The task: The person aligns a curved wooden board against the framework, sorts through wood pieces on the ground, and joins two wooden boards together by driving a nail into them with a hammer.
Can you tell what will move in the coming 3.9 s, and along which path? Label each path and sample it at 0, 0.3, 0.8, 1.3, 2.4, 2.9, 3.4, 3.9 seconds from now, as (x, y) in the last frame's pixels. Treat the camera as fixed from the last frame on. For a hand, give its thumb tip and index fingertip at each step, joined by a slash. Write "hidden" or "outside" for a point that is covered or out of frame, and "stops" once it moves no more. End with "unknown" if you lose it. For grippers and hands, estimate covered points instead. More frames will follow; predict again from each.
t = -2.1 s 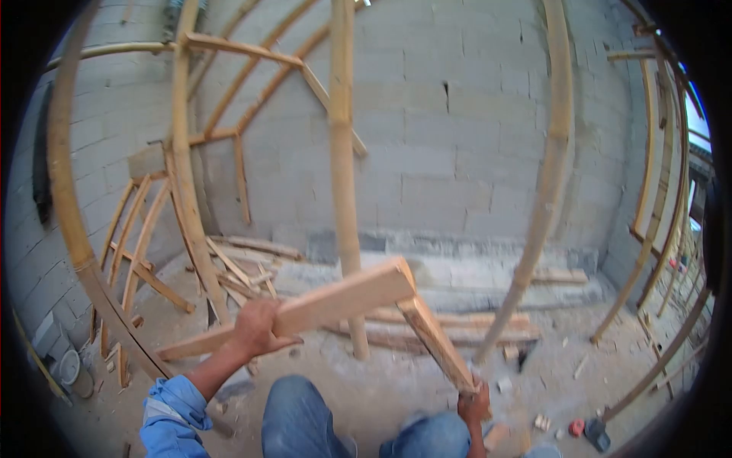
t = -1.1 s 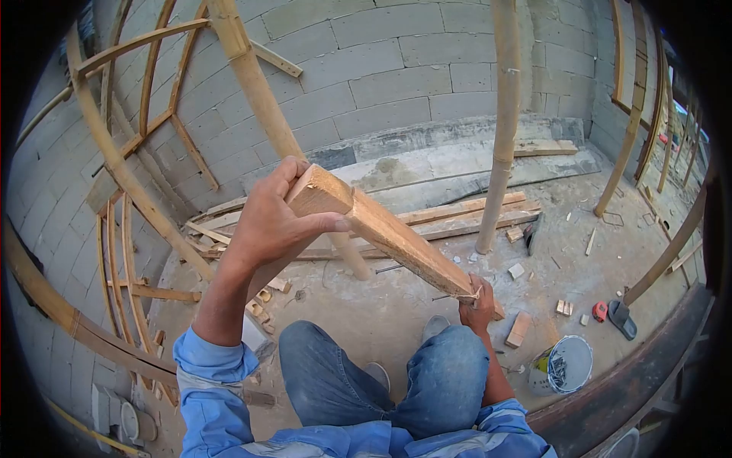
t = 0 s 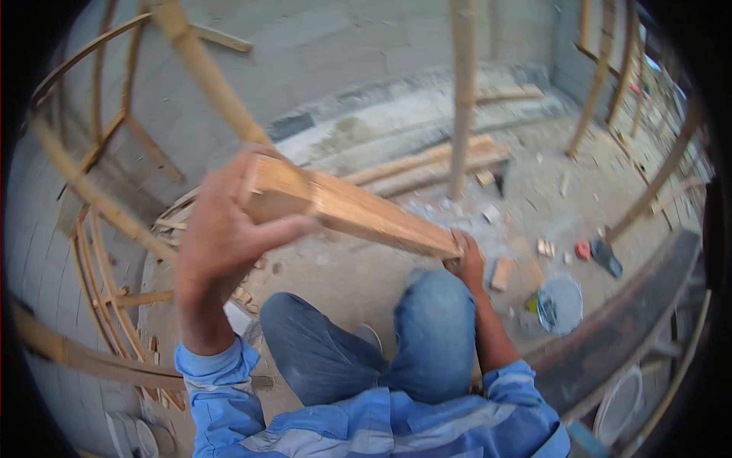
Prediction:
long wooden board: (238, 246) (266, 181) (256, 170) (249, 172) (248, 167) (258, 209) (239, 157) (241, 152)
short wooden board with protruding nails: (383, 220) (424, 231) (414, 225) (409, 224) (400, 218) (391, 202) (400, 216) (397, 213)
small bucket of nails: (556, 306) (556, 306) (533, 313) (525, 315) stops
left hand: (313, 222)/(289, 175) (291, 197)/(288, 149) (278, 188)/(269, 140) (270, 183)/(258, 144) (268, 184)/(259, 145) (300, 184)/(284, 142) (260, 172)/(253, 132) (262, 163)/(255, 134)
right hand: (444, 256)/(456, 229) (497, 280)/(517, 268) (505, 319)/(510, 320) (523, 310)/(521, 306) (529, 315)/(530, 315) (520, 315)/(522, 317) (525, 308)/(527, 314) (516, 309)/(516, 310)

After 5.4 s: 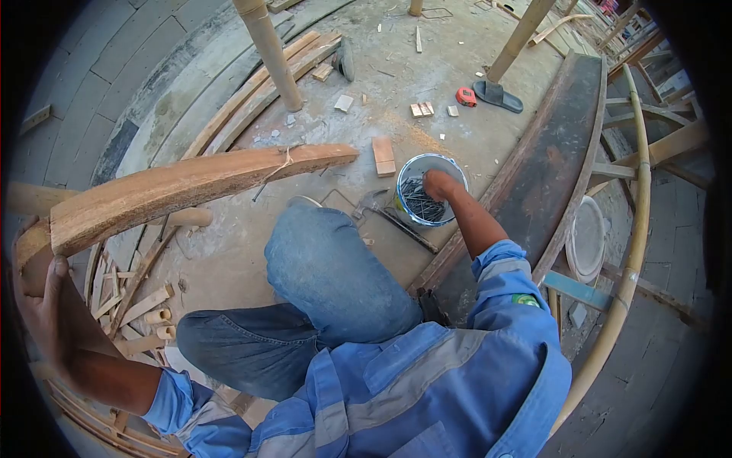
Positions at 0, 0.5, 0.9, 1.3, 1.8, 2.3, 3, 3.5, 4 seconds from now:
long wooden board: (40, 263) (46, 298) (97, 421) (103, 424) (99, 413) (98, 403) (95, 397) (71, 354) (90, 400)
short wooden board with protruding nails: (200, 180) (113, 224) (102, 267) (104, 319) (89, 339) (89, 309) (97, 297) (106, 266) (99, 270)
left hand: (56, 257)/(38, 221) (60, 273)/(33, 231) (66, 284)/(39, 250) (47, 316)/(23, 248) unknown
right hand: (433, 192)/(433, 190) (426, 206)/(427, 202) (424, 200)/(427, 196) (418, 161)/(417, 157) unknown

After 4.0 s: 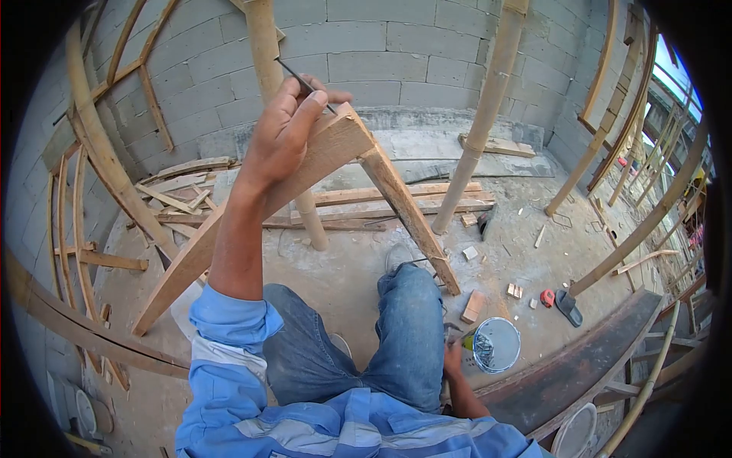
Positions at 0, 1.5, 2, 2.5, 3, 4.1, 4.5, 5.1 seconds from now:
long wooden board: (217, 229) (260, 208) (213, 232) (203, 245) (195, 249) (198, 251) (201, 247) (194, 250)
short wooden board with protruding nails: (409, 215) (410, 211) (392, 219) (374, 231) (376, 235) (379, 235) (378, 235) (359, 238)
claw hammer: (451, 346) (457, 185) (448, 182) outside hidden (93, 41) (93, 31) (451, 153)
left hand: (318, 93)/(325, 98) (323, 100)/(327, 106) (320, 106)/(328, 111) (321, 105)/(325, 119) (323, 110)/(327, 118) (326, 116)/(331, 118) (325, 115)/(329, 121) (315, 222)/(283, 181)
right hand: (442, 344)/(445, 339) (437, 155)/(426, 168) (450, 155)/(445, 166) outside outside outside outside (461, 108)/(457, 131)

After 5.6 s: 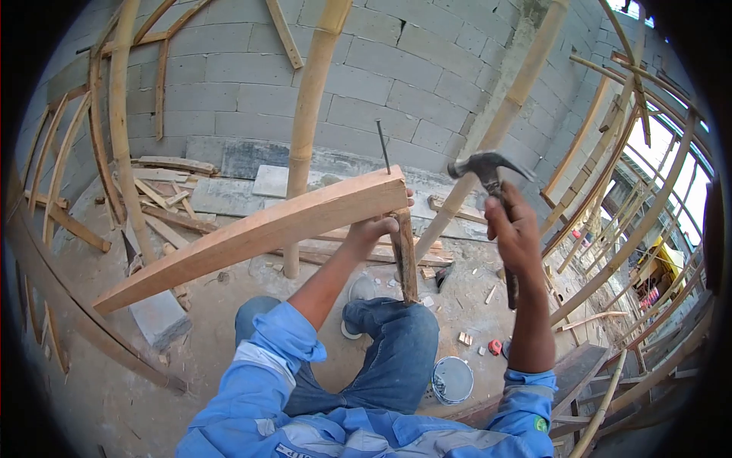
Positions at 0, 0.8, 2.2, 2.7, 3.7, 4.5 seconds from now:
long wooden board: (254, 232) (242, 238) (238, 238) (234, 239) (232, 239) (241, 238)
claw hammer: (499, 206) (468, 74) (420, 75) (415, 57) (425, 21) (439, 93)
left hand: (399, 223)/(402, 189) (411, 204)/(406, 177) (403, 200)/(406, 176) (400, 198)/(404, 173) (399, 201)/(402, 177) (387, 204)/(387, 195)
right hand: (487, 204)/(487, 190) (475, 86)/(474, 67) (437, 63)/(434, 60) (422, 55)/(420, 49) (443, 46)/(443, 27) (440, 110)/(441, 83)

